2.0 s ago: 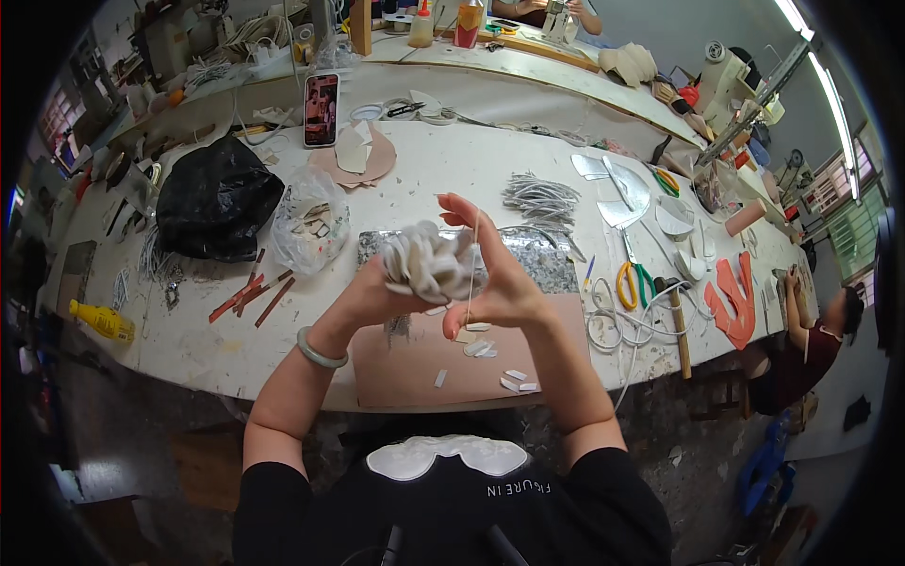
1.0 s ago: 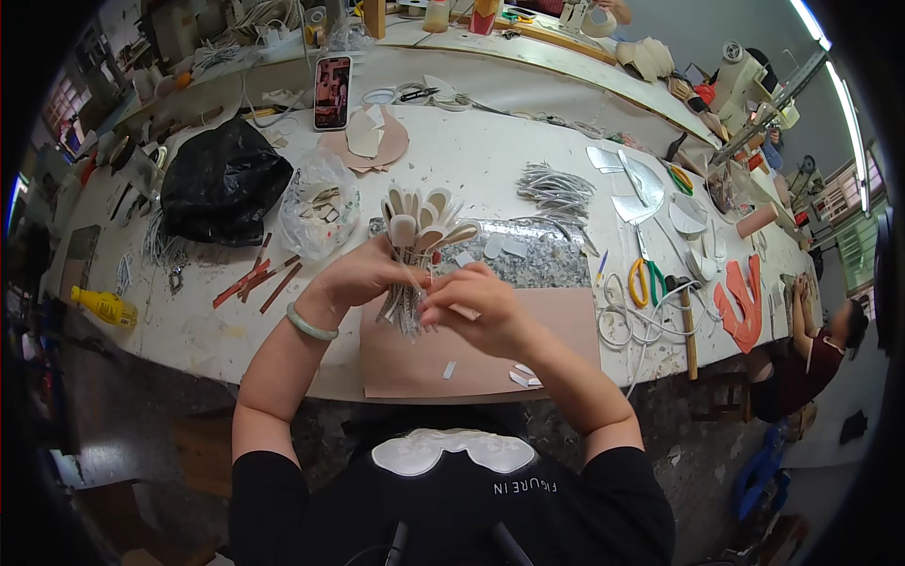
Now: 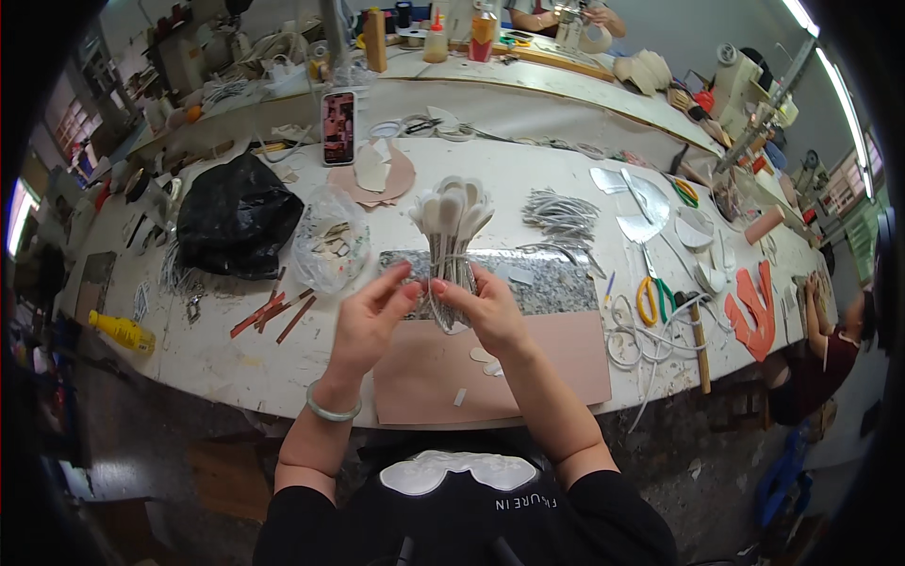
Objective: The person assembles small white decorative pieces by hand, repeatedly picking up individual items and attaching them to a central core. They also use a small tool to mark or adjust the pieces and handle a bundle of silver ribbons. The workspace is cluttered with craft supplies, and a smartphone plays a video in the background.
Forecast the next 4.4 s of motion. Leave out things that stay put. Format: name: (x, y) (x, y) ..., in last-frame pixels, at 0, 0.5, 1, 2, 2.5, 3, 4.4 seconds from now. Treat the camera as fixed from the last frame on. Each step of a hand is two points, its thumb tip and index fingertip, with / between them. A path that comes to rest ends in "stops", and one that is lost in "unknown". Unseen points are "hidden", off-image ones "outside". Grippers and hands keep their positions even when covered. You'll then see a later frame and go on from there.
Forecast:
bundle of silver ribbons with white tabs: (451, 243) (326, 261) (219, 192) hidden hidden hidden hidden
thin rubber band: (451, 260) (337, 276) hidden hidden hidden hidden hidden
pile of silver ribbon strips: (561, 215) (561, 215) (561, 215) (561, 215) (561, 215) (561, 215) (531, 228)
translucent white oval pieces: (508, 278) (508, 278) (508, 278) (508, 278) (508, 278) (461, 295) (469, 295)
left hand: (416, 292)/(414, 267) (337, 284)/(347, 274) (218, 190)/(226, 189) (376, 294)/(369, 271) (471, 326)/(484, 296) (431, 334)/(439, 303) (361, 252)/(327, 203)
right hand: (441, 286)/(434, 271) (443, 327)/(452, 262) (606, 331)/(608, 325) (573, 338)/(575, 331) (499, 357)/(503, 326) (477, 304)/(475, 278) (540, 250)/(539, 215)

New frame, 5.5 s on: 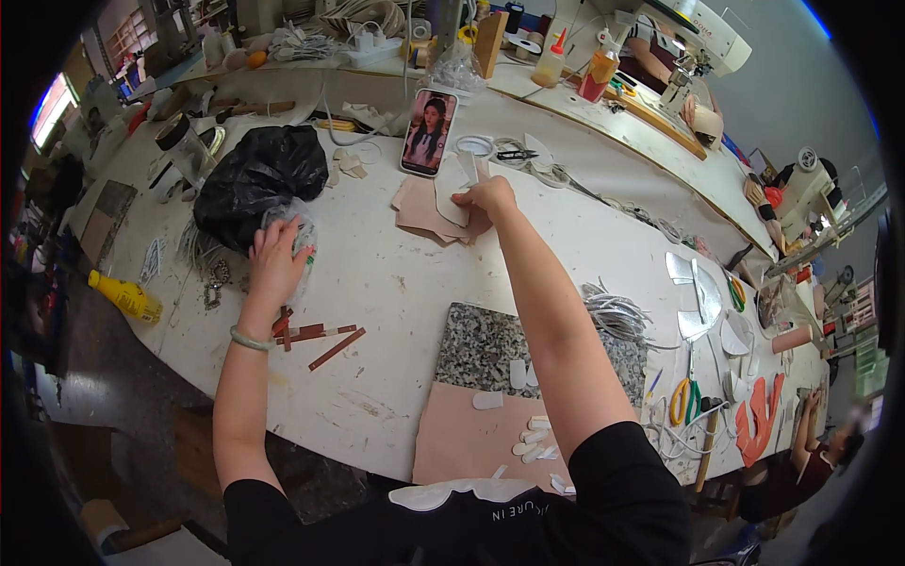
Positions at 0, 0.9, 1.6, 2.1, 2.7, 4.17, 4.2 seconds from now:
stack of pink and cream leather cutouts: (441, 209) (437, 260) (419, 270) (374, 303) (374, 312) (364, 346) (364, 347)
single pink leather cutout: hidden hidden (419, 189) (459, 157) (376, 284) (360, 348) (360, 349)
left hand: (302, 249)/(297, 218) (434, 271)/(438, 261) (415, 281)/(419, 268) (368, 311)/(368, 275) (357, 311)/(368, 287) (346, 355)/(354, 329) (347, 355)/(354, 330)
right hand: (455, 199)/(482, 194) (466, 222)/(485, 224) (440, 197)/(455, 195) (475, 198)/(485, 182) (399, 399)/(393, 374) (427, 458)/(432, 436) (428, 459)/(431, 436)

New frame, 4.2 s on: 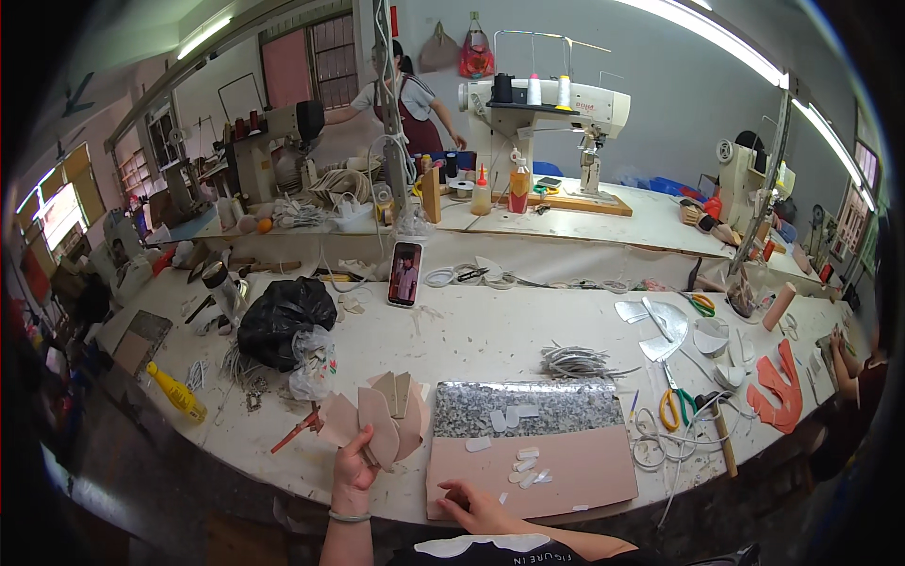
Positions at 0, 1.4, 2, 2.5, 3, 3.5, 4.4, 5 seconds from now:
stack of pink and cream leather cutouts: (378, 419) (231, 422) stops
single pink leather cutout: (376, 426) (232, 429) hidden hidden hidden hidden hidden hidden
bunch of red-brown strips: (303, 426) (303, 426) (303, 426) (336, 421) (356, 416) (343, 423) (361, 413) (353, 420)
cluster of small white oval pieces: (527, 467) (527, 467) (527, 467) (527, 467) (527, 467) (527, 467) (524, 466) (506, 442)
translucent white oval pieces: (513, 416) (513, 416) (513, 416) (513, 416) (513, 416) (513, 416) (513, 416) (494, 408)
left hand: (366, 429)/(371, 414) (220, 427)/(220, 421) (224, 431)/(198, 431) (358, 428)/(320, 406) (356, 428)/(341, 401) (361, 434)/(350, 421) (345, 427)/(335, 421) (344, 433)/(331, 417)
right hand: (442, 504)/(443, 487) (453, 503)/(454, 492) (448, 507)/(448, 496) (446, 510)/(446, 502) (449, 510)/(449, 502) (450, 509)/(451, 503) (504, 483)/(531, 445) (504, 400)/(508, 389)

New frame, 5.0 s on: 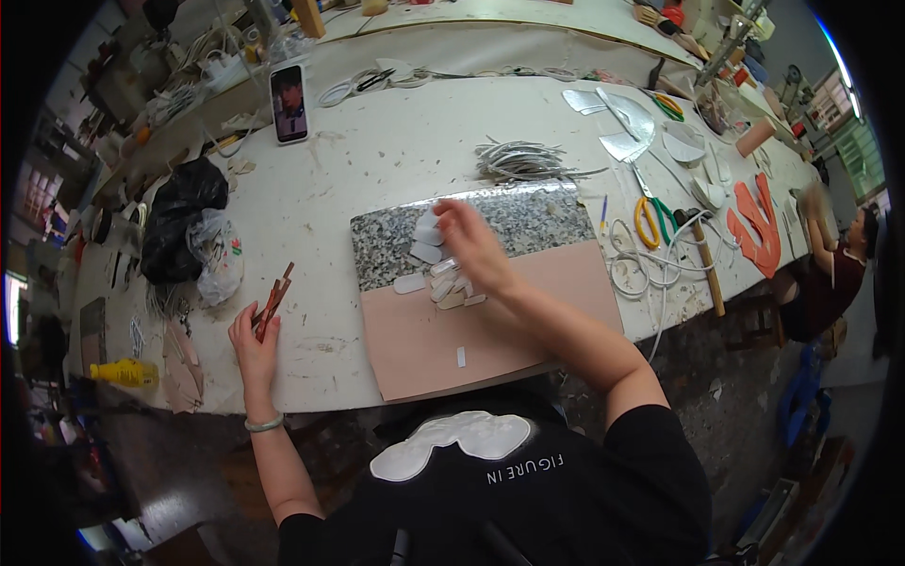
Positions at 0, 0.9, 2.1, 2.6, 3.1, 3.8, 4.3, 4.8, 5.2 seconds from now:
clear plastic bag of small pieces: (216, 256) (227, 277) (227, 266) stops
purple and yellow marking pen: (604, 214) (604, 214) (601, 204) (607, 271) (564, 299) (569, 300) (566, 283) (568, 293) (554, 285)
handful of cream oval tabs: hidden hidden (459, 284) (530, 304) (532, 310) (534, 309) (527, 303) (507, 302) (513, 298)
left hand: (275, 319)/(256, 306) (222, 261)/(219, 262) (449, 294)/(456, 275) (518, 327)/(519, 300) (521, 324)/(523, 304) (517, 319)/(525, 302) (510, 314)/(515, 302) (495, 293)/(491, 287) (501, 309)/(501, 295)
right hand: (437, 226)/(441, 208) (514, 268)/(503, 276) (597, 212)/(608, 201) (599, 258)/(593, 232) (542, 305)/(545, 300) (549, 301)/(551, 299) (552, 278)/(541, 277) (549, 285)/(542, 285) (527, 286)/(526, 286)

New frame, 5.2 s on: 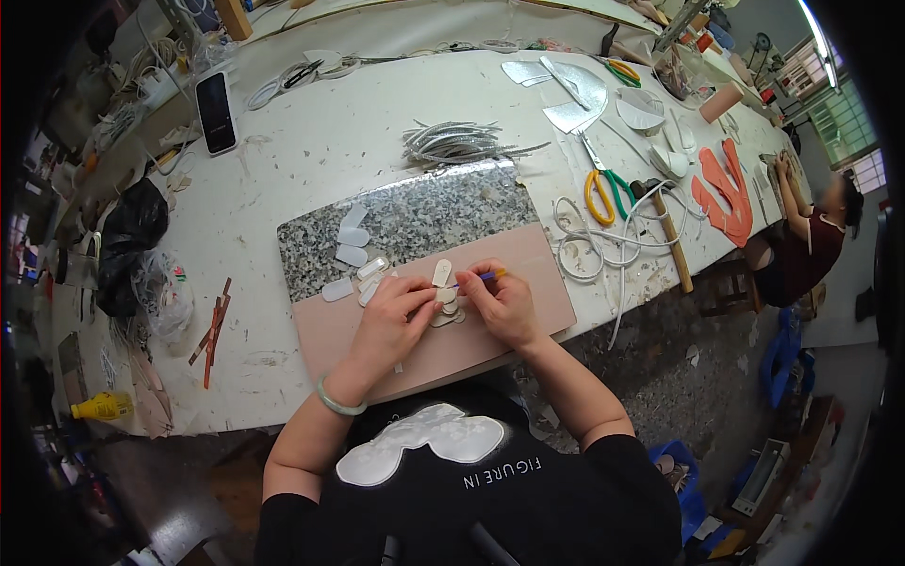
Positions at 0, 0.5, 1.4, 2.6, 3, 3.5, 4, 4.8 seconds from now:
purple and yellow marking pen: (492, 276) (475, 288) (470, 310) (488, 285) (481, 288) (483, 289) (504, 270) (469, 272)
left hand: (435, 307)/(434, 292) (436, 310)/(438, 294) (434, 307)/(438, 288) (433, 292)/(428, 281) (442, 299)/(434, 284) (443, 298)/(433, 284) (427, 280)/(426, 275) (421, 278)/(423, 272)
right hand: (462, 280)/(462, 279) (448, 292)/(454, 287) (445, 316)/(454, 310) (463, 285)/(468, 282) (457, 289)/(464, 286) (458, 290)/(466, 290) (477, 266)/(476, 272) (441, 275)/(441, 270)

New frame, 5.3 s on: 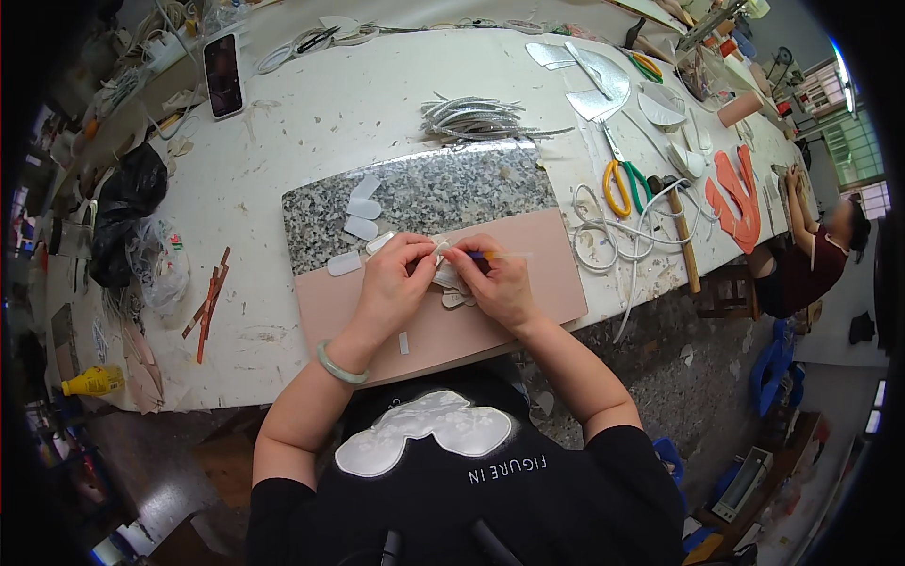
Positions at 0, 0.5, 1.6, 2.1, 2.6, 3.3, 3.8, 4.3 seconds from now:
black plastic bag: (127, 209) (127, 209) (127, 209) (127, 209) (123, 203) (152, 214) (163, 200) (138, 216)
purple and yellow marking pen: (484, 256) (603, 183) hidden (563, 182) stops
handful of cream oval tabs: (452, 289) (463, 277) (373, 253) (371, 255) (347, 307) stops
left hand: (433, 257)/(435, 250) (456, 286)/(458, 262) (361, 301)/(354, 272) (177, 249)/(159, 238) (78, 177)/(75, 176) (111, 253)/(83, 227) (137, 224)/(112, 183) (106, 260)/(73, 232)
right hand: (456, 253)/(457, 248) (582, 184)/(597, 186) (381, 317)/(364, 291) (399, 288)/(388, 268) (267, 218)/(251, 202) (141, 206)/(142, 195) (126, 200)/(126, 191) (132, 288)/(118, 253)

